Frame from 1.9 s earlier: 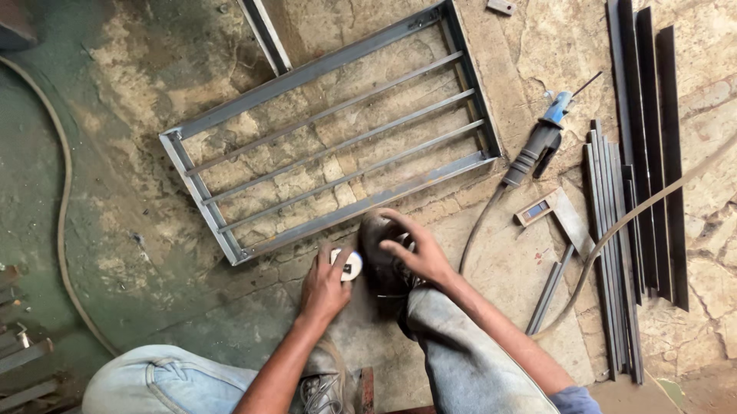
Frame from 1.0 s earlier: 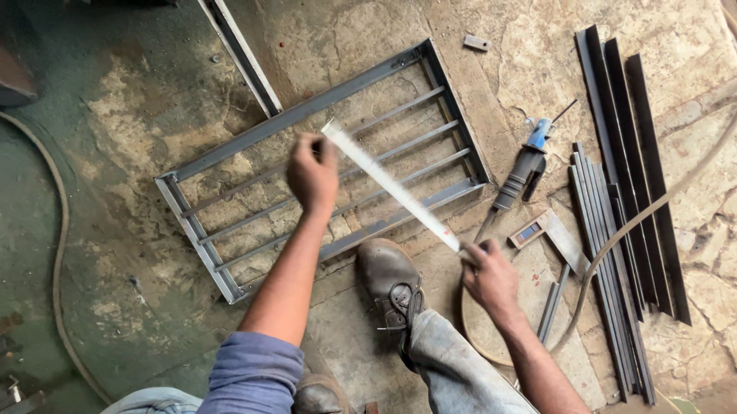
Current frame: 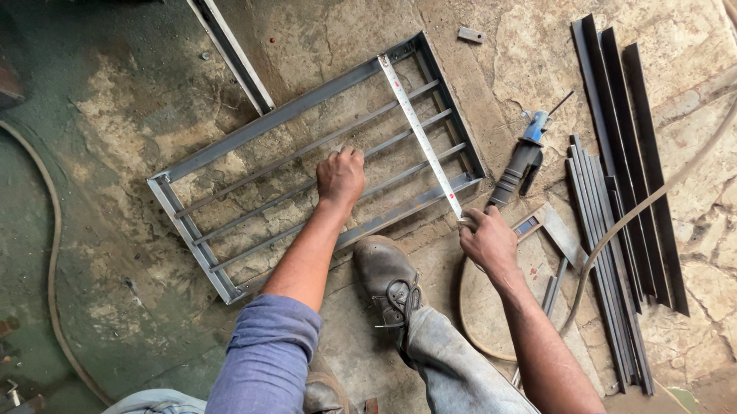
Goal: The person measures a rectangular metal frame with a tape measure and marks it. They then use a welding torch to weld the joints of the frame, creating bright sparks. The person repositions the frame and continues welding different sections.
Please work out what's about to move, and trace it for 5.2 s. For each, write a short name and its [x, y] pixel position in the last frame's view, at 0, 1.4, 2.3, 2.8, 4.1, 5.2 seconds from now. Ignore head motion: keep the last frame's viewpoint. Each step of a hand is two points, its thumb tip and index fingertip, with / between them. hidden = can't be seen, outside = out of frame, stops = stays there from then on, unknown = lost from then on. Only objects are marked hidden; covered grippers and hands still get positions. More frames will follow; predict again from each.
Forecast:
tape measure: [466, 222] [517, 276] [505, 246] [480, 214] [310, 288] [256, 304]
left hand: [347, 156]/[352, 161] [350, 154]/[352, 161] [363, 156]/[360, 155] [360, 156]/[360, 159] [172, 219]/[183, 234] [207, 251]/[211, 239]
right hand: [469, 228]/[467, 212] [516, 283]/[515, 265] [501, 250]/[503, 236] [484, 222]/[484, 204] [317, 298]/[309, 288] [251, 309]/[255, 298]

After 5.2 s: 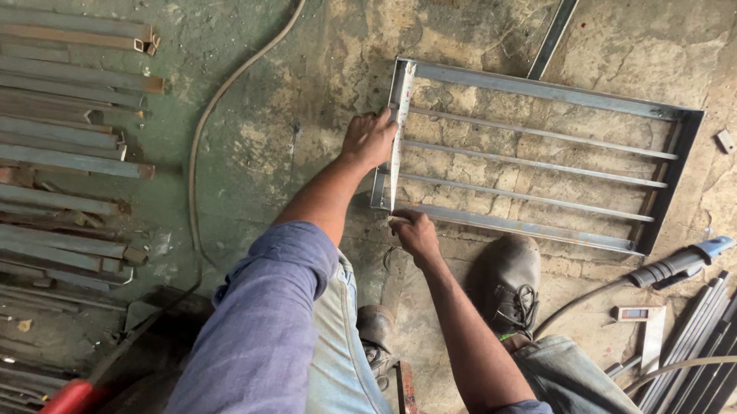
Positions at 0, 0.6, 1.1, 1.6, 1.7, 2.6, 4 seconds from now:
tape measure: [396, 219] [396, 218] [386, 287] [384, 284] [384, 284] [386, 285] [396, 220]
right hand: [394, 221]/[394, 213] [394, 222]/[394, 213] [382, 290]/[385, 278] [381, 288]/[384, 277] [382, 287]/[384, 277] [383, 288]/[385, 277] [395, 221]/[395, 212]

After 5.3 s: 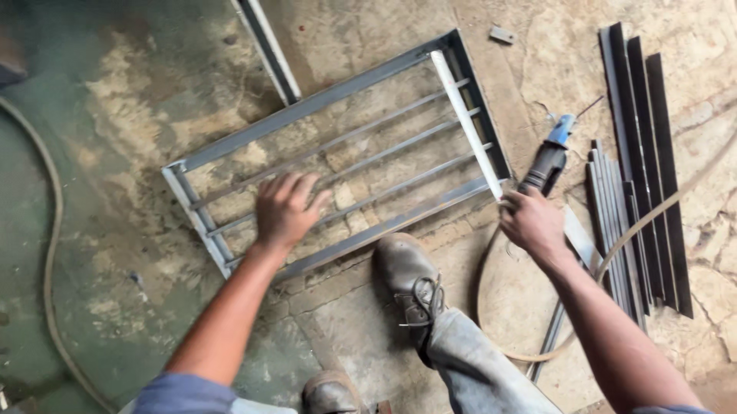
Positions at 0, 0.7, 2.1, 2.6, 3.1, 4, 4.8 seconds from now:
tape measure: [506, 201] [492, 191] [522, 256] [521, 256] [526, 245] [512, 229] [513, 215]
left hand: [327, 194]/[313, 177] [414, 146]/[404, 136] [397, 135]/[398, 138] [395, 136]/[396, 139] [410, 123]/[403, 113] [351, 125]/[351, 119] [349, 123]/[352, 116]
right hand: [504, 209]/[503, 201] [490, 199]/[487, 189] [522, 262]/[520, 250] [520, 261]/[517, 250] [524, 254]/[523, 240] [513, 237]/[512, 223] [515, 224]/[514, 214]

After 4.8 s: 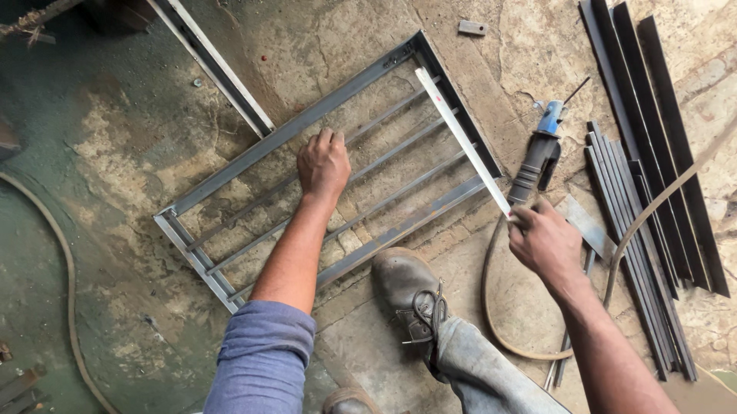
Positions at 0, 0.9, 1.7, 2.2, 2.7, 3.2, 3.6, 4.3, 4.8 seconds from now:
tape measure: [514, 216] [503, 206] [514, 231] [525, 236] [529, 261] [531, 262] [530, 259] [407, 226] [317, 97]
left hand: [335, 146]/[337, 138] [341, 143]/[342, 143] [334, 142]/[339, 143] [351, 144]/[342, 131] [377, 214]/[372, 203] [374, 209]/[370, 201] [378, 207]/[372, 197] [407, 198]/[418, 200] [334, 115]/[329, 109]
right hand: [516, 225]/[515, 214] [508, 214]/[503, 202] [516, 236]/[512, 225] [525, 241]/[524, 227] [528, 270]/[526, 256] [532, 267]/[528, 255] [530, 268]/[529, 254] [415, 248]/[426, 205] [390, 300]/[388, 287]

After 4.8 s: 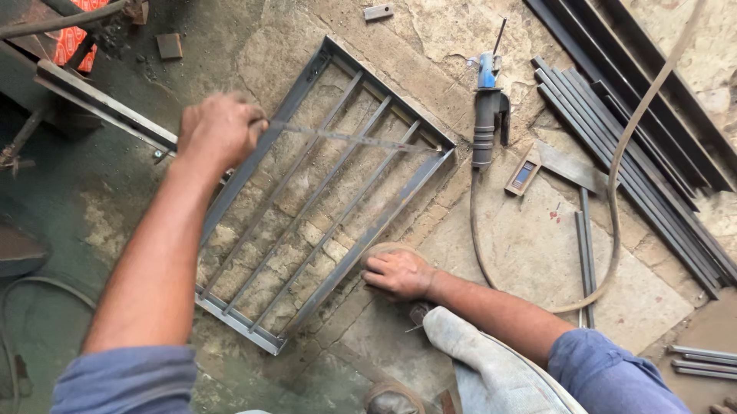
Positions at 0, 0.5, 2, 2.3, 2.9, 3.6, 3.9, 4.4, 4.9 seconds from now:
tape measure: [244, 117] [262, 61] [362, 333] [326, 370] [308, 316] [291, 326] [289, 327] [291, 331] [294, 336]
left hand: [264, 129]/[261, 124] [287, 76]/[284, 77] [342, 318]/[354, 311] [297, 368]/[317, 363] [255, 326]/[256, 326] [237, 301]/[227, 288] [240, 303]/[232, 290] [234, 302]/[218, 287] [216, 287]/[211, 278]
right hand: [374, 289]/[369, 277] [378, 291]/[371, 280] [373, 293]/[354, 269] [346, 413]/[288, 375] [306, 323]/[299, 311] [289, 331]/[288, 319] [286, 334]/[285, 321] [290, 336]/[289, 322] [292, 341]/[292, 328]

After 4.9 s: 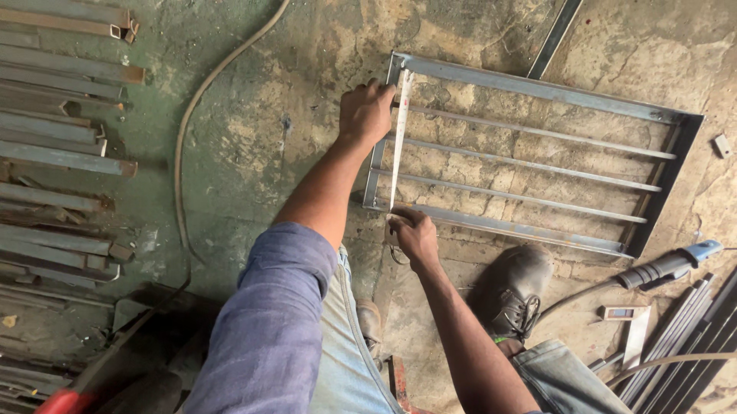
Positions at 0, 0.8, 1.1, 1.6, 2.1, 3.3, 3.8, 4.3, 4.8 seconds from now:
tape measure: [394, 219] [390, 224] [390, 225] [390, 225] [391, 226] [388, 253] [388, 283] [377, 278] [376, 279]
left hand: [382, 103]/[389, 91] [377, 104]/[384, 101] [376, 99]/[389, 89] [380, 105]/[386, 103] [378, 106]/[386, 98] [381, 104]/[390, 98] [392, 107]/[384, 90] [379, 183]/[383, 153] [370, 173]/[383, 153]
right hand: [394, 220]/[395, 209] [390, 222]/[391, 211] [391, 221]/[392, 210] [389, 222]/[391, 211] [390, 223]/[392, 211] [384, 254]/[386, 242] [385, 286]/[388, 271] [375, 280]/[378, 267] [373, 282]/[376, 268]

